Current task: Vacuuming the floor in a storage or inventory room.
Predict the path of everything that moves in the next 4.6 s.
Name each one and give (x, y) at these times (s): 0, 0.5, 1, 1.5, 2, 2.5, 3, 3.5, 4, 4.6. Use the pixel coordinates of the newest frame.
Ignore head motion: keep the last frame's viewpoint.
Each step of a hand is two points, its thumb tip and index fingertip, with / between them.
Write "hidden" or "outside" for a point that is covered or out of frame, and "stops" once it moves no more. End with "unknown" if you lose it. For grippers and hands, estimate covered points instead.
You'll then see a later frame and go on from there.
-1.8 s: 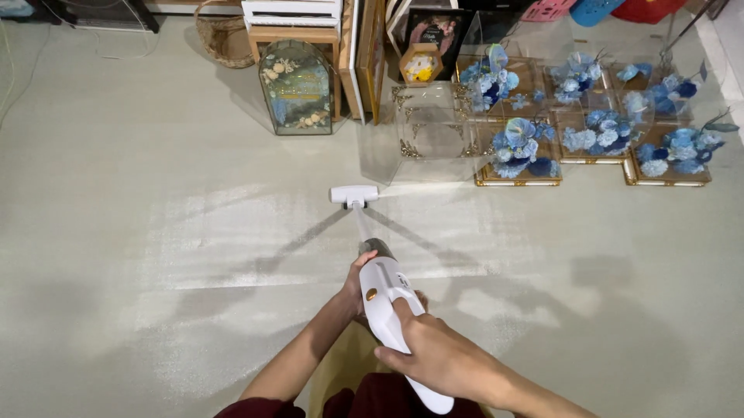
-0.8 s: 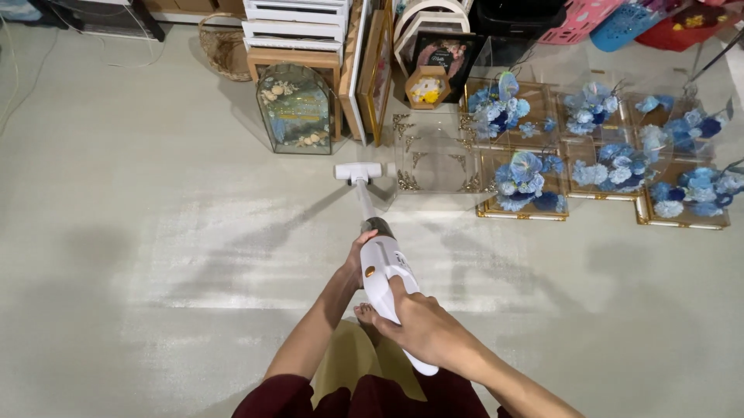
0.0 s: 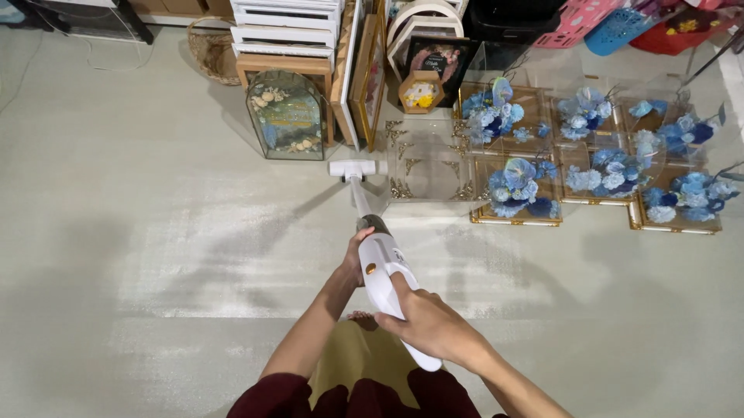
white stick vacuum cleaner: (379, 253) (401, 249) (430, 226) (444, 270) (407, 236) (402, 262) (308, 237) (390, 226) (317, 226) (213, 255)
left hand: (371, 227)/(392, 239) (389, 225)/(411, 235) (412, 204)/(435, 209) (421, 245)/(444, 248) (383, 217)/(404, 212) (371, 251)/(389, 242) (284, 228)/(306, 215) (362, 226)/(378, 233) (294, 229)/(309, 219) (198, 256)/(217, 237)
right hand: (379, 317)/(396, 285) (419, 312)/(427, 271) (468, 278)/(467, 236) (506, 335)/(495, 291) (466, 280)/(445, 240) (478, 293)/(457, 256) (360, 261)/(347, 240) (476, 217)/(446, 197) (391, 215)/(363, 202) (267, 257)/(250, 248)

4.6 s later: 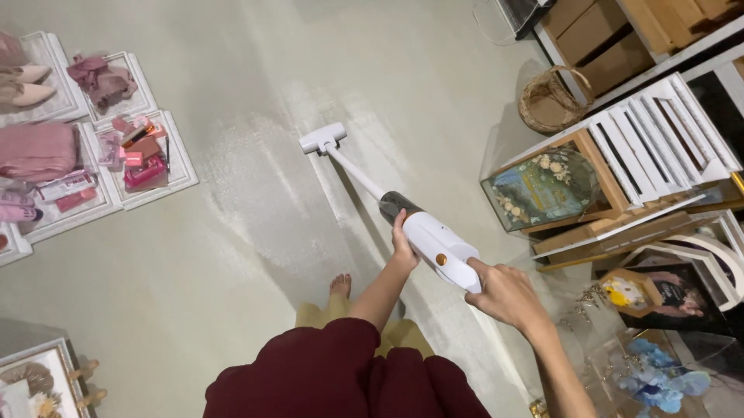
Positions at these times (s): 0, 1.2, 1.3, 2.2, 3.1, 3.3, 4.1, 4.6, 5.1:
white stick vacuum cleaner: (423, 232) (407, 212) (399, 208) (407, 211) (472, 293) (480, 306) (469, 268) (471, 281) (499, 215)
left hand: (403, 211)/(423, 214) (393, 188)/(413, 198) (387, 184)/(409, 195) (399, 187)/(424, 207) (463, 264)/(482, 285) (471, 274)/(481, 292) (463, 244)/(476, 268) (467, 257)/(475, 286) (491, 197)/(503, 222)
right hand: (475, 299)/(468, 274) (435, 271)/(441, 247) (425, 265)/(434, 241) (421, 267)/(442, 237) (490, 368)/(529, 335) (502, 386)/(541, 355) (467, 325)/(500, 318) (471, 339)/(512, 326) (502, 253)/(529, 247)

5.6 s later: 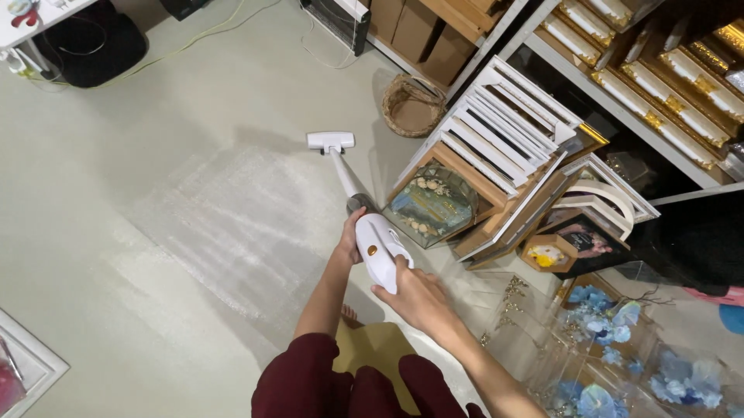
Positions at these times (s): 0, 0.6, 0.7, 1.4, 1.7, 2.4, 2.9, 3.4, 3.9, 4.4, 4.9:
white stick vacuum cleaner: (373, 233) (442, 243) (435, 233) (353, 183) (359, 194) (379, 199) (377, 190) (373, 164) (354, 98) (386, 87) (401, 82)
left hand: (365, 208)/(387, 221) (420, 225)/(439, 231) (414, 216)/(433, 223) (345, 165)/(369, 179) (354, 178)/(379, 195) (382, 186)/(400, 203) (377, 173)/(394, 190) (370, 155)/(391, 168) (349, 93)/(370, 107) (373, 83)/(394, 93) (381, 81)/(401, 86)
right hand: (376, 288)/(400, 261) (491, 293)/(487, 261) (479, 278)/(476, 243) (358, 227)/(374, 208) (362, 237)/(385, 218) (370, 233)/(400, 215) (381, 229)/(399, 209) (388, 189)/(403, 168) (364, 114)/(376, 91) (427, 97)/(422, 75) (456, 78)/(444, 58)

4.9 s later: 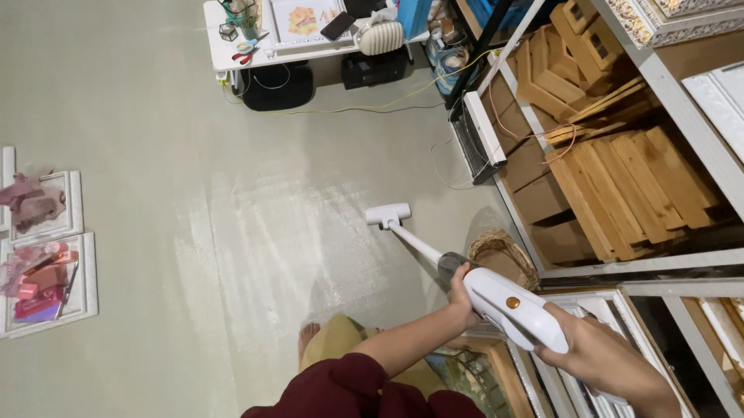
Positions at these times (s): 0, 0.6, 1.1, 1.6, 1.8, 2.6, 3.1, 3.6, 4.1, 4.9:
white stick vacuum cleaner: (485, 288) (448, 241) (494, 264) (458, 221) (424, 204) (400, 219) (465, 247) (421, 235) (376, 238) (424, 253)
left hand: (467, 263)/(488, 274) (437, 221)/(454, 233) (475, 247)/(476, 267) (438, 206)/(452, 218) (407, 192)/(421, 201) (382, 208)/(404, 210) (440, 237)/(452, 250) (396, 227)/(409, 230) (351, 227)/(366, 225) (393, 248)/(415, 252)
right hand: (543, 357)/(542, 313) (480, 294)/(481, 263) (564, 318)/(545, 285) (521, 254)/(506, 224) (473, 236)/(466, 215) (448, 253)/(442, 237) (544, 278)/(528, 255) (490, 262)/(469, 241) (435, 266)/(421, 249) (507, 261)/(487, 229)

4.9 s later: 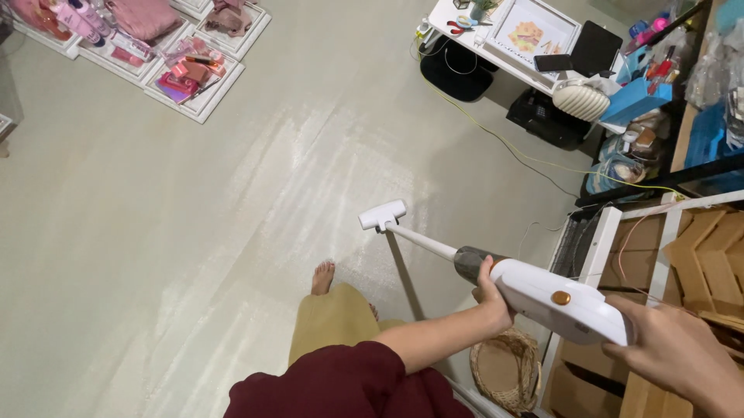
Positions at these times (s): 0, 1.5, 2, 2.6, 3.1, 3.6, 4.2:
white stick vacuum cleaner: (516, 282) (454, 229) (431, 188) (357, 171) (428, 235) (406, 219) (314, 191)
left hand: (488, 256)/(495, 277) (433, 210)/(449, 230) (413, 173)/(420, 198) (341, 156)/(367, 165) (407, 218)/(427, 227) (383, 203)/(401, 213) (298, 174)/(326, 175)
right hand: (614, 353)/(610, 311) (525, 284)/(529, 248) (489, 236)/(486, 207) (390, 216)/(389, 202) (498, 296)/(490, 257) (474, 268)/(462, 227) (353, 236)/(348, 214)

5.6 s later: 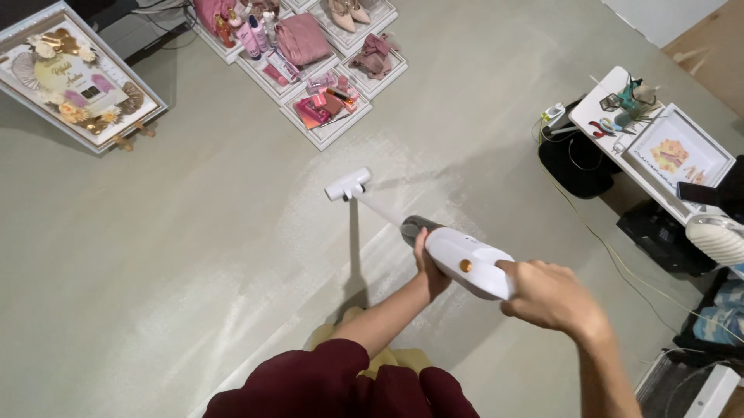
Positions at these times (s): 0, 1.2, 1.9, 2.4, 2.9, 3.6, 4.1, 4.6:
white stick vacuum cleaner: (448, 247) (493, 284) (446, 238) (457, 254) (356, 214) (293, 201) (311, 192) (301, 181)
left hand: (423, 228)/(452, 232) (470, 259)/(485, 276) (432, 210)/(445, 219) (429, 235)/(448, 237) (337, 200)/(361, 192) (287, 189)/(317, 182) (304, 184)/(330, 179) (284, 168)/(312, 168)
right hand: (512, 306)/(501, 277) (560, 362)/(572, 329) (473, 299)/(479, 276) (545, 307)/(527, 277) (409, 257)/(394, 228) (326, 242)/(321, 220) (351, 225)/(342, 195) (335, 220)/(329, 207)

